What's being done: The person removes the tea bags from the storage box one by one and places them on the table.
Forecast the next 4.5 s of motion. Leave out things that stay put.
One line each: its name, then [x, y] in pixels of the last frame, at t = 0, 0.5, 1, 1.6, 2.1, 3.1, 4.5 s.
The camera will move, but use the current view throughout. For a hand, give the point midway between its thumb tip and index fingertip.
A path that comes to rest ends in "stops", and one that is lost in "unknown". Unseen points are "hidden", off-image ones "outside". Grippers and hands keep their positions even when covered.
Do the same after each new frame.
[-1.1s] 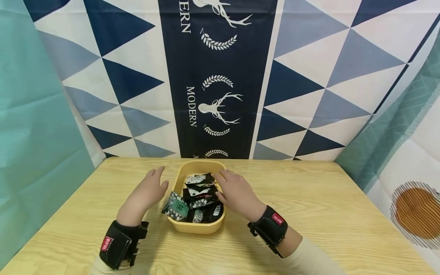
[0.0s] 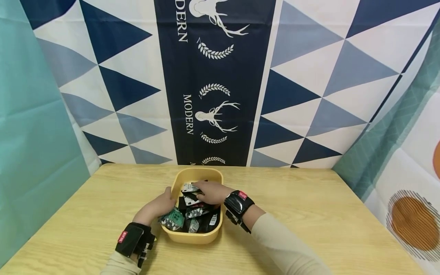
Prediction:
black tea bag with white label: [190, 187] [192, 191] [193, 190] [215, 169] [233, 172] [233, 178] [237, 180]
right hand: [201, 191] [205, 193] [207, 189] [229, 167] [249, 171] [244, 178] [198, 194]

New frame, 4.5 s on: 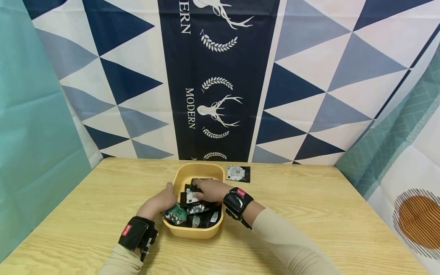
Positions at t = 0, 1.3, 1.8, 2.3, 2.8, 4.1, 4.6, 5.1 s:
brown tea bag with yellow label: [197, 186] [201, 183] [234, 167] [258, 172] [258, 175] hidden [263, 179] [263, 179]
black tea bag with white label: [193, 197] [193, 197] [193, 197] [193, 197] [193, 197] [193, 197] [193, 197] [198, 187]
right hand: [199, 188] [213, 179] [246, 165] [273, 172] [273, 177] [246, 173] [208, 181] [202, 199]

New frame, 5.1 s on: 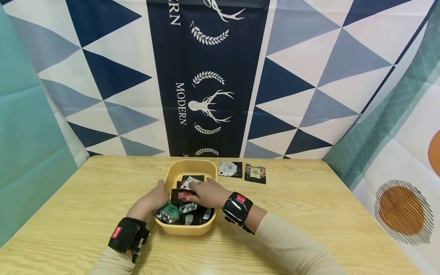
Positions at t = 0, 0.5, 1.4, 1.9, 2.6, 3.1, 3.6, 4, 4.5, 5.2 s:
black tea bag with white label: [191, 183] [184, 192] [191, 190] [218, 184] [255, 173] [275, 170] [276, 173] [276, 175] [279, 176] [283, 177]
right hand: [195, 195] [193, 198] [200, 191] [227, 182] [265, 173] [287, 173] [288, 176] [288, 178] [272, 172] [211, 182]

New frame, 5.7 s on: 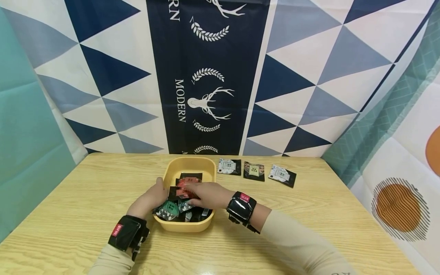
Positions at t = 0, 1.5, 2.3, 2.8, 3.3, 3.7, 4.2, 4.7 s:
black tea bag with red label: [182, 192] [187, 194] [250, 167] [285, 159] [302, 169] [303, 176] [303, 177] [312, 182]
right hand: [192, 196] [199, 202] [259, 172] [298, 167] [316, 175] [317, 181] [313, 179] [280, 169]

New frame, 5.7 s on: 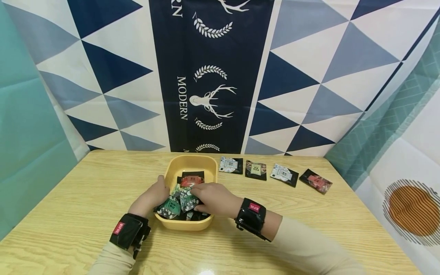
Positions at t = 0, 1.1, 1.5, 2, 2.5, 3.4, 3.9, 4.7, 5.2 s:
green floral tea bag: [188, 199] [186, 197] [192, 199] [221, 186] [237, 177] [226, 188] [226, 188] [230, 187] [230, 187]
right hand: [200, 202] [200, 199] [205, 198] [230, 183] [248, 177] [237, 191] [235, 187] [185, 204] [175, 214]

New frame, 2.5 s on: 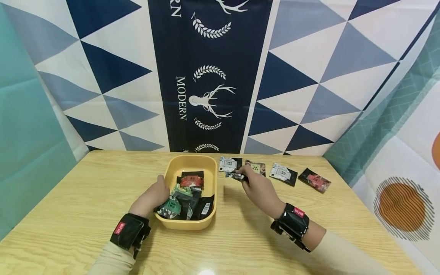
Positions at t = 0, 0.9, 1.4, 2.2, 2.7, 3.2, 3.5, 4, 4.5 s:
green floral tea bag: [236, 176] [226, 188] [225, 188] [230, 186] stops
green floral tea bag: [169, 208] [169, 208] [169, 208] [169, 208] [170, 210] [173, 215] [176, 215] [185, 210] [214, 199]
right hand: [247, 176] [236, 191] [234, 186] [185, 203] [174, 213] [174, 222] [178, 219] [189, 213] [219, 200]

